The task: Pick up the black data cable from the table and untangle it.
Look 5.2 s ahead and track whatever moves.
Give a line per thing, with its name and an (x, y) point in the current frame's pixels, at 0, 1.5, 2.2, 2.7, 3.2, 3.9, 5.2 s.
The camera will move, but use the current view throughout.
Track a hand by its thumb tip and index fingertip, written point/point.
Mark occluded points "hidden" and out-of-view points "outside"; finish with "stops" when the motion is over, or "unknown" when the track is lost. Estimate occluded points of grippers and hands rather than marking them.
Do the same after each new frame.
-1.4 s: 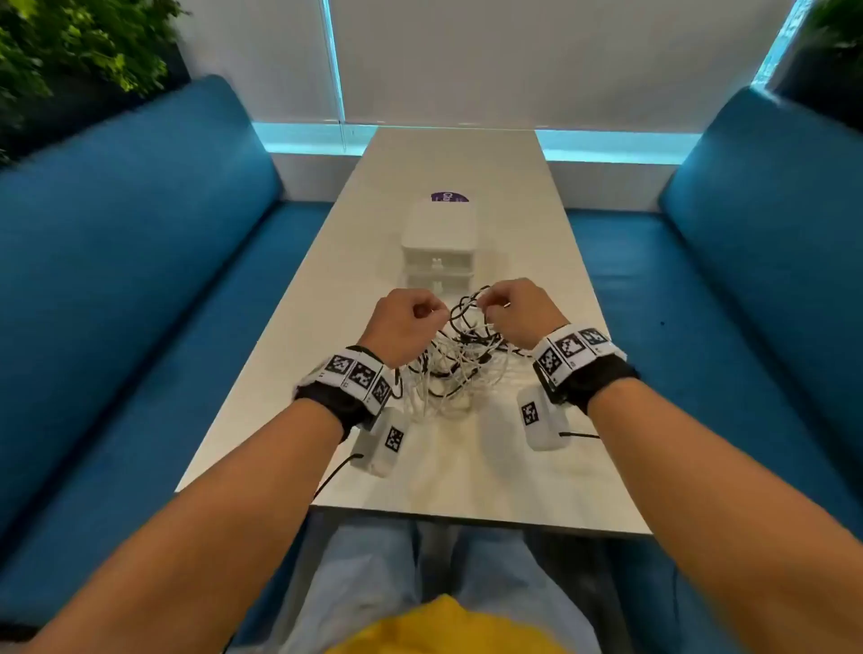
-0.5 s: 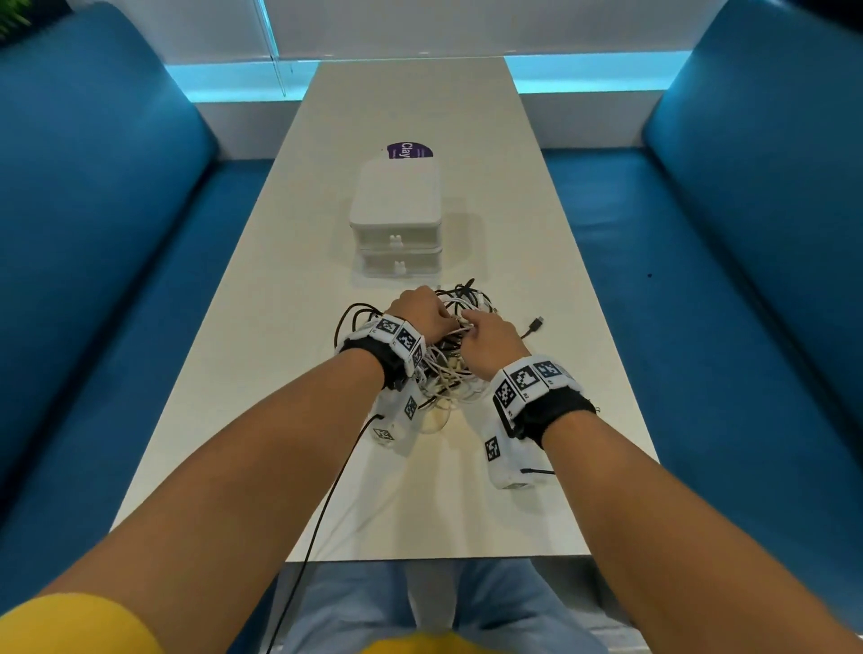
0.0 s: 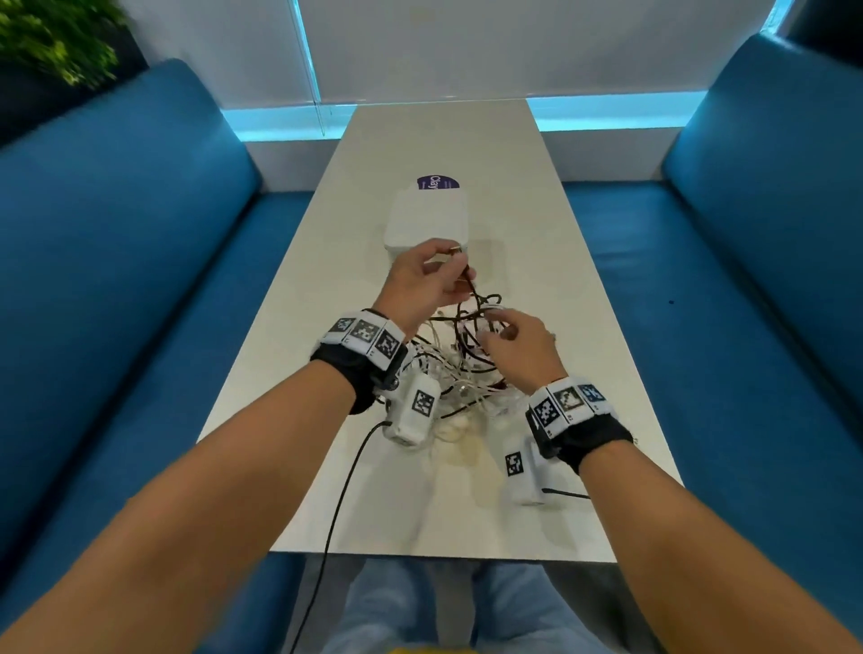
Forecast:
black data cable: (471, 324) (479, 323) (451, 272) (430, 290) (460, 319) (489, 306) (430, 289)
tangle of white cables: (458, 367) (462, 387) (451, 370) (456, 365) (463, 372) (460, 374) (447, 367)
left hand: (463, 257)/(464, 255) (501, 277)/(481, 298) (381, 216)/(397, 230) (397, 241)/(413, 245) (477, 302)/(473, 278) (463, 298)/(439, 326) (376, 217)/(392, 235)
right hand: (483, 330)/(482, 319) (476, 231)/(467, 249) (515, 290)/(512, 306) (506, 283)/(499, 238) (465, 286)/(454, 289) (460, 212)/(452, 211) (494, 341)/(484, 327)

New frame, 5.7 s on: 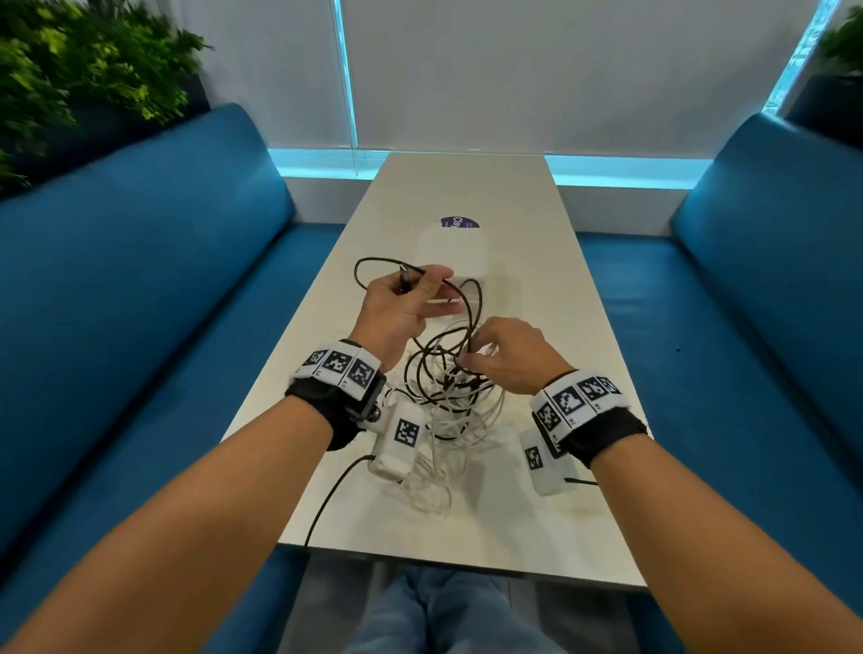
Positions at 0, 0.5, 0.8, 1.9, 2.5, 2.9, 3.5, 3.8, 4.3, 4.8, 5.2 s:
black data cable: (445, 337) (499, 292) (515, 285) (462, 350) (472, 353) (497, 359) (510, 332) (510, 349) (506, 367) (520, 364) (534, 394)
tangle of white cables: (452, 398) (464, 379) (461, 380) (464, 393) (463, 392) (474, 414) (472, 416) (476, 411) (479, 414) (466, 426) (478, 422)
left hand: (440, 270)/(447, 276) (484, 336)/(489, 324) (480, 335)/(481, 321) (439, 303)/(445, 309) (464, 318)/(467, 309) (513, 353)/(496, 356) (496, 351)/(491, 351) (496, 322)/(490, 325) (523, 329)/(508, 336) (529, 343)/(510, 342) (528, 268)/(536, 287)
right hand: (459, 357)/(460, 355) (504, 297)/(491, 300) (530, 288)/(514, 290) (510, 328)/(486, 306) (504, 308)/(496, 311) (521, 310)/(504, 305) (568, 257)/(558, 263) (579, 322)/(580, 286) (536, 292)/(528, 307) (601, 313)/(587, 329) (681, 368)/(661, 365)

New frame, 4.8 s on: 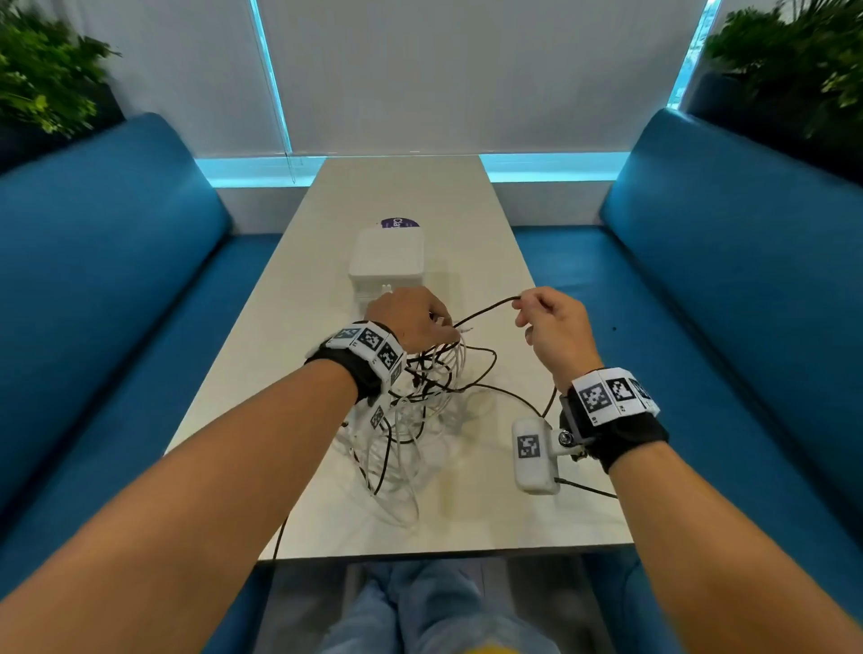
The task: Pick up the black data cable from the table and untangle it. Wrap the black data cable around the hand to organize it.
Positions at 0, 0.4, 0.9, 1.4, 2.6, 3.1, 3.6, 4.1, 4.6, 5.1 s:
black data cable: (456, 353) (473, 380) (599, 456) (649, 551) (477, 479) (397, 416) (372, 428) (409, 400) (418, 397) (426, 362)
tangle of white cables: (409, 418) (418, 412) (418, 412) (418, 412) (418, 412) (418, 412) (418, 412) (415, 411) (423, 406) (410, 408)
left hand: (463, 332)/(446, 333) (452, 260)/(462, 277) (659, 326)/(673, 371) (737, 448)/(733, 515) (533, 350)/(554, 365) (393, 298)/(393, 336) (382, 330)/(377, 342) (411, 371)/(408, 379) (422, 378)/(406, 385) (372, 292)/(384, 301)
right hand: (525, 297)/(513, 313) (602, 342)/(586, 341) (713, 541)/(698, 542) (651, 637)/(615, 568) (554, 602)/(553, 572) (405, 418)/(417, 454) (391, 345)/(386, 351) (428, 375)/(434, 367) (432, 377)/(421, 354) (462, 361)/(465, 365)

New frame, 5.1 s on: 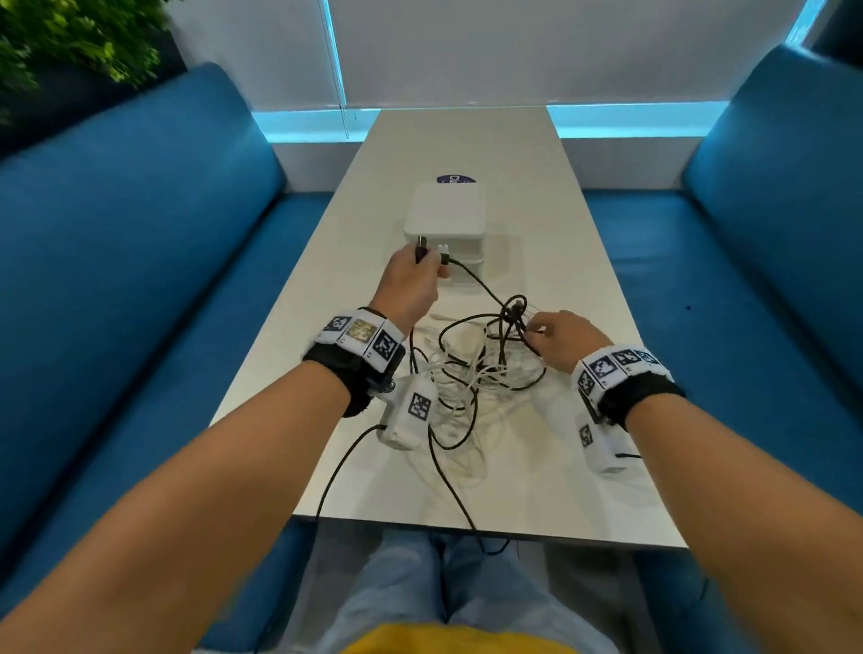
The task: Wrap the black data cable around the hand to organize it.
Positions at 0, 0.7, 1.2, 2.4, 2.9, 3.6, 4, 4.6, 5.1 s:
black data cable: (485, 330) (477, 318) (489, 318) (456, 312) (456, 300) (474, 323) (461, 300) (482, 290) (476, 308)
tangle of white cables: (465, 378) (465, 378) (465, 378) (467, 380) (472, 387) (472, 387) (492, 371) (498, 405) (498, 405)
left hand: (433, 250)/(445, 261) (425, 179)/(442, 188) (478, 273)/(488, 260) (385, 182)/(409, 197) (452, 205)/(463, 199) (488, 278)/(476, 290) (418, 211)/(425, 224) (511, 296)/(486, 320) (475, 256)/(474, 278)
right hand: (524, 332)/(526, 337) (495, 329)/(502, 343) (498, 283)/(499, 279) (539, 348)/(543, 346) (473, 270)/(473, 283) (476, 248)/(476, 230) (538, 334)/(539, 346) (501, 240)/(502, 262) (509, 334)/(518, 347)

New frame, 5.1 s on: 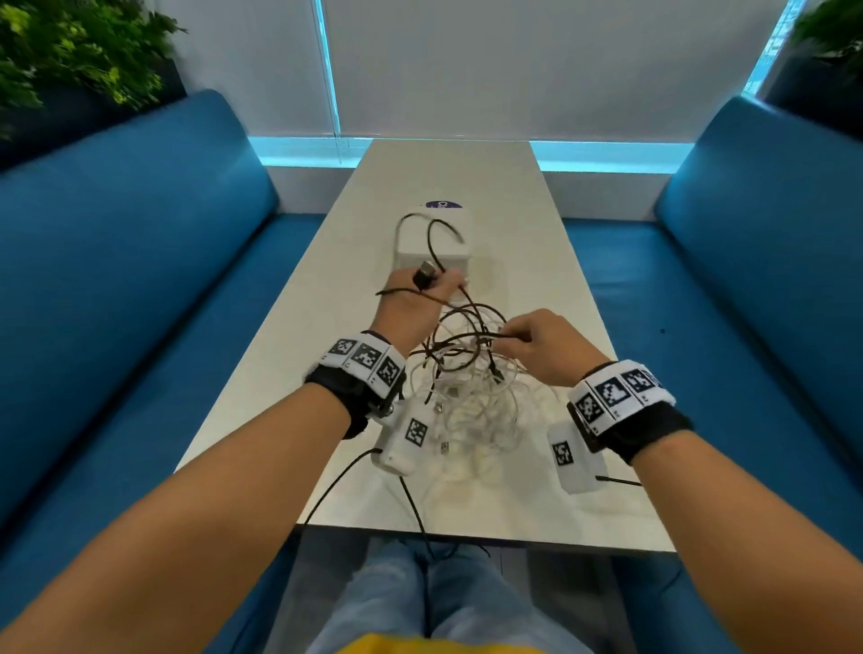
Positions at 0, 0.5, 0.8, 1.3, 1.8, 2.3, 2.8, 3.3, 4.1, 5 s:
black data cable: (461, 321) (459, 300) (460, 307) (460, 319) (475, 358) (667, 542) (652, 523) (742, 549) (725, 571) (497, 399)
left hand: (461, 272)/(459, 292) (469, 254)/(475, 265) (480, 292)/(477, 291) (470, 304)/(470, 305) (511, 352)/(488, 360) (668, 544)/(638, 519) (817, 513)/(775, 525) outside/(825, 488) (811, 437)/(782, 483) (463, 268)/(478, 301)
right hand: (492, 345)/(500, 358) (472, 314)/(469, 318) (476, 289)/(477, 302) (467, 308)/(477, 283) (519, 300)/(501, 263) (645, 424)/(636, 430) (766, 596)/(751, 589) (712, 547)/(715, 582) (787, 498)/(748, 500) (482, 302)/(458, 341)

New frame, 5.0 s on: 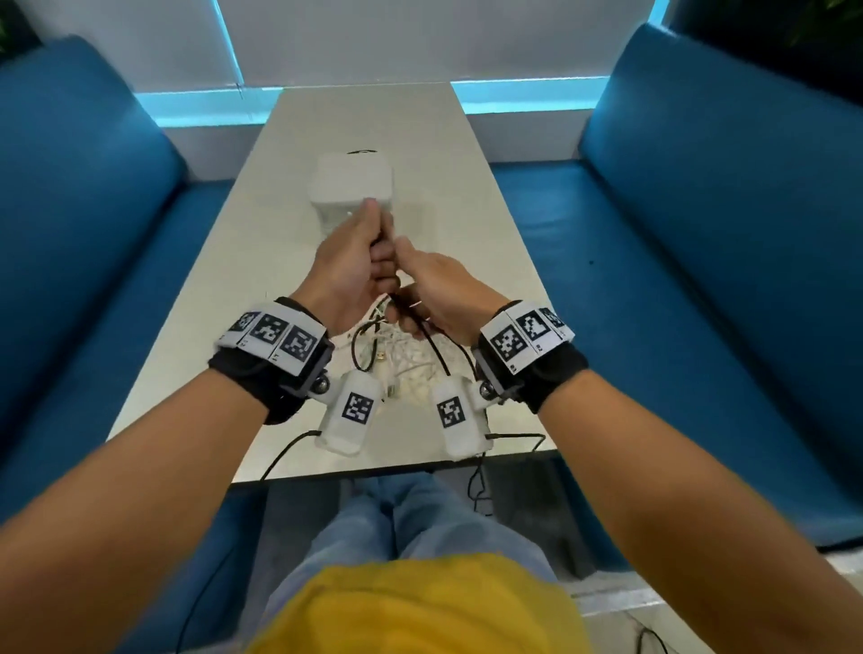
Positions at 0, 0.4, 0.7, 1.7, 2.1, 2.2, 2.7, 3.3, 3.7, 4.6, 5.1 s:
black data cable: (421, 328) (370, 326) (365, 365) (387, 345) (384, 340) (384, 331) (363, 335) (367, 377) (368, 338) (382, 328) (377, 339)
left hand: (371, 199)/(388, 231) (263, 230)/(277, 249) (268, 249)/(292, 274) (401, 251)/(402, 259) (370, 225)/(381, 250) (353, 217)/(366, 240) (329, 250)/(341, 278) (337, 274)/(344, 304) (318, 213)/(326, 256) (390, 260)/(394, 247) (397, 268)/(390, 254)
right hand: (393, 232)/(375, 275) (438, 325)/(451, 349) (408, 270)/(403, 279) (392, 239)/(379, 240) (389, 292)/(388, 275) (407, 294)/(396, 276) (404, 297)/(384, 267) (357, 329)/(359, 340) (394, 291)/(380, 296) (381, 261)/(382, 248) (393, 272)/(397, 253)

